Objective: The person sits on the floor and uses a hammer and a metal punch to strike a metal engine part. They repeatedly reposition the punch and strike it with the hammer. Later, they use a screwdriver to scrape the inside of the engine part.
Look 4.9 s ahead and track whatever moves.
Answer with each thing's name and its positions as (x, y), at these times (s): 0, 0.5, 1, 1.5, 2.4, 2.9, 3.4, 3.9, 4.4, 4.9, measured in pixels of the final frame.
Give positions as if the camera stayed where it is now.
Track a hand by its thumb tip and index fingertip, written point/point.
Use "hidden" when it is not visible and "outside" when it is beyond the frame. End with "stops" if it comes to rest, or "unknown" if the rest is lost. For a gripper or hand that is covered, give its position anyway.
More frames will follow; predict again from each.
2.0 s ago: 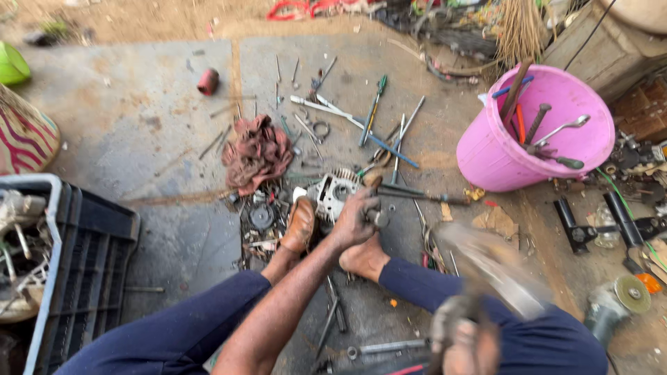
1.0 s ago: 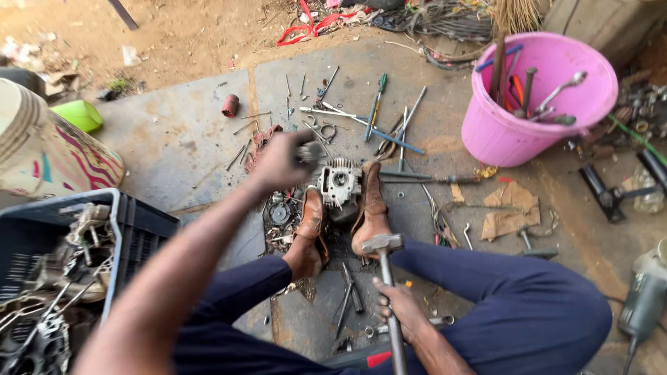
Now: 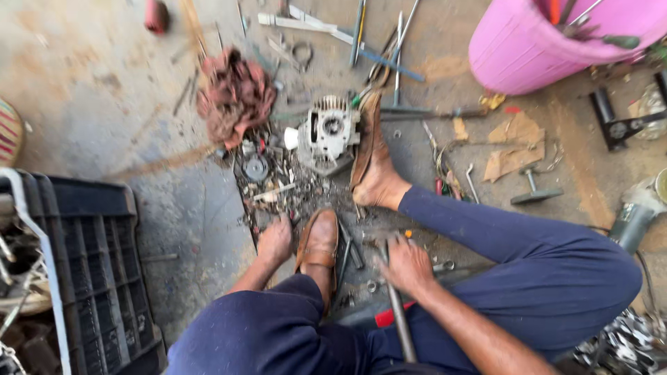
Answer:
metal-handled hammer: (395, 292) (395, 288) (390, 264) stops
finned silver engine cylinder head: (332, 129) (332, 129) (332, 129) (335, 121) (342, 119) (337, 127) (340, 132) (342, 133) (344, 134) (332, 134)
long yellow-shaft screwdriver with green handle: (438, 161) (438, 161) (438, 161) (438, 161) (446, 160) (479, 148) (424, 155) (401, 154) (380, 149) (396, 147)
left hand: (288, 239)/(282, 219) (302, 194)/(282, 177) (321, 143)/(313, 140) (332, 148)/(309, 137) (352, 151)/(310, 101) (338, 164)/(307, 109) (349, 165)/(309, 109) (354, 164)/(313, 111) (352, 165)/(313, 111) (340, 162)/(306, 117)
right hand: (376, 259)/(389, 237) (360, 253)/(356, 247) (471, 146)/(470, 143) (451, 200)/(470, 190) (449, 194)/(460, 187) (493, 168)/(498, 166) (491, 183)/(459, 150) (456, 185)/(418, 154) (408, 171)/(406, 159) (425, 168)/(436, 159)

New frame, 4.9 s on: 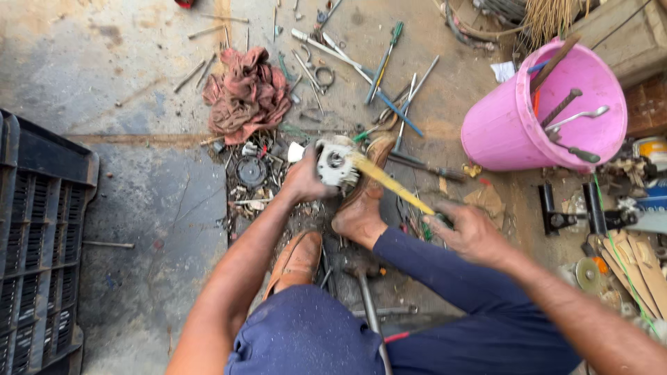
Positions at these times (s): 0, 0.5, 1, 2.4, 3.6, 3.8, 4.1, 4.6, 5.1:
finned silver engine cylinder head: (336, 164) (348, 164) (352, 169) (349, 168) (348, 168) (350, 167) (350, 167) (344, 170) (344, 168)
long yellow-shaft screwdriver with green handle: (404, 194) (405, 191) (400, 203) (395, 205) (394, 201) (388, 194) (411, 202) (379, 202) (399, 195)
left hand: (339, 193)/(313, 140) (344, 195)/(329, 128) (349, 205)/(340, 134) (350, 201)/(336, 134) (349, 200)/(334, 134) (351, 201)/(337, 134) (351, 200)/(335, 133) (346, 201)/(322, 129) (346, 193)/(324, 138)
right hand: (429, 220)/(436, 214) (441, 235)/(425, 204) (442, 246)/(414, 213) (421, 245)/(406, 214) (421, 234)/(408, 208) (405, 228)/(401, 217) (439, 228)/(430, 207) (395, 228)/(388, 216) (419, 227)/(415, 209)

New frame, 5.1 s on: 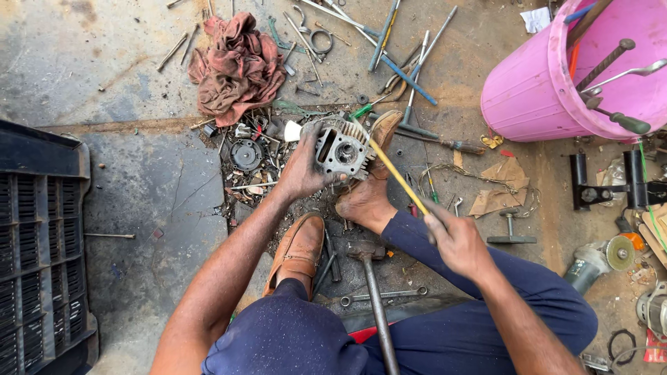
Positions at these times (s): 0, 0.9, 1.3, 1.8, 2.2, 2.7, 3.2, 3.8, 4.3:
finned silver engine cylinder head: (343, 151) (342, 163) (341, 159) (342, 156) (342, 152) (342, 154) (338, 156) (338, 156) (340, 178)
long yellow-shaft screwdriver with green handle: (402, 182) (410, 218) (398, 210) (400, 205) (377, 231) (430, 181) (446, 172) (435, 178) (435, 178)
left hand: (345, 180)/(319, 120) (343, 195)/(319, 144) (344, 193)/(317, 141) (343, 189)/(319, 136) (342, 184)/(315, 133) (342, 188)/(314, 141) (339, 189)/(317, 144) (332, 176)/(313, 148) (330, 200)/(318, 171)
right hand: (426, 216)/(422, 195) (440, 257)/(437, 232) (425, 254)/(422, 227) (425, 240)/(422, 220) (401, 260)/(379, 250) (459, 210)/(459, 198) (455, 206)/(463, 196) (441, 206)/(451, 204) (437, 205)/(446, 201)

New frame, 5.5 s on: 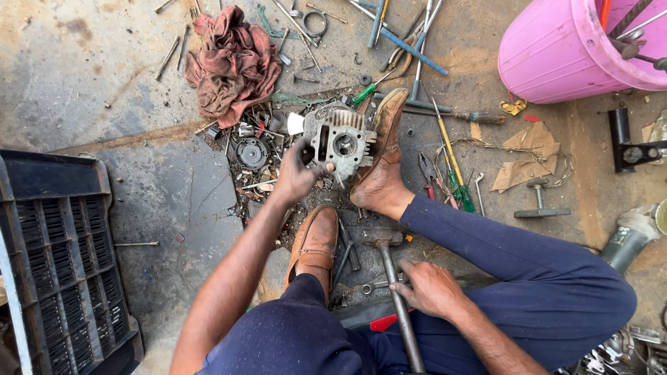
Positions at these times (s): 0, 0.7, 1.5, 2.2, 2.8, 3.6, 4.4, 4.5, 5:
metal-handled hammer: (396, 290) (396, 290) (396, 290) (396, 290) (396, 290) (396, 290) (396, 290) (396, 290) (381, 294)
steel punch: hidden hidden (267, 249) (267, 249) (267, 249) (264, 245) (277, 139) (283, 137) (273, 198)
finned silver engine cylinder head: (342, 142) (340, 131) (337, 139) (332, 139) (332, 146) (325, 145) stops
left hand: (335, 169)/(317, 141) (352, 173)/(314, 98) (313, 178)/(295, 98) (326, 182)/(299, 110) (328, 194)/(295, 112) (260, 249)/(257, 244) (294, 144)/(284, 125) (299, 143)/(290, 128) (248, 154)/(260, 137)
right hand: (392, 288)/(405, 273) (387, 286)/(395, 267) (389, 280)/(399, 266) (382, 281)/(397, 267) (383, 282)/(397, 266) (379, 280)/(393, 262) (377, 278)/(391, 262) (376, 275)/(390, 259) (361, 266)/(376, 257)

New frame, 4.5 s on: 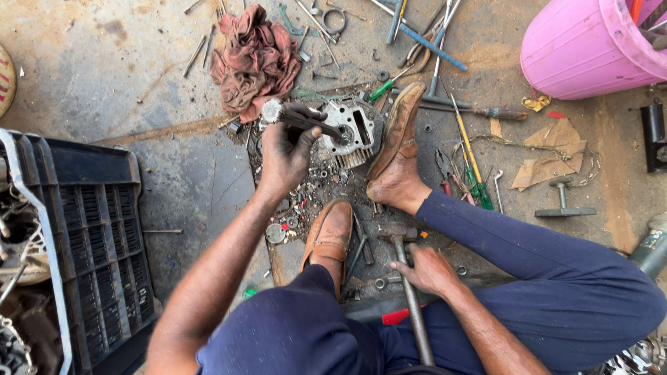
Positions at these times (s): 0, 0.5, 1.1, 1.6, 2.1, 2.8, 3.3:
metal-handled hammer: (407, 282) (395, 281) (399, 283) (397, 279) (393, 283) (393, 277) (391, 276)
steel punch: (302, 120) (280, 153) (294, 237) (326, 126) (329, 120) (324, 117) (315, 126)
left hand: (319, 129)/(311, 114) (265, 125)/(276, 108) (283, 179)/(278, 162) (331, 125)/(326, 110) (337, 113)/(331, 106) (333, 74)/(322, 96) (330, 105)/(315, 121)
right hand: (393, 266)/(409, 251) (379, 256)/(395, 249) (395, 259)/(395, 252) (393, 257)/(392, 254) (389, 260)/(390, 255) (389, 256)/(389, 252) (383, 257)/(389, 248)

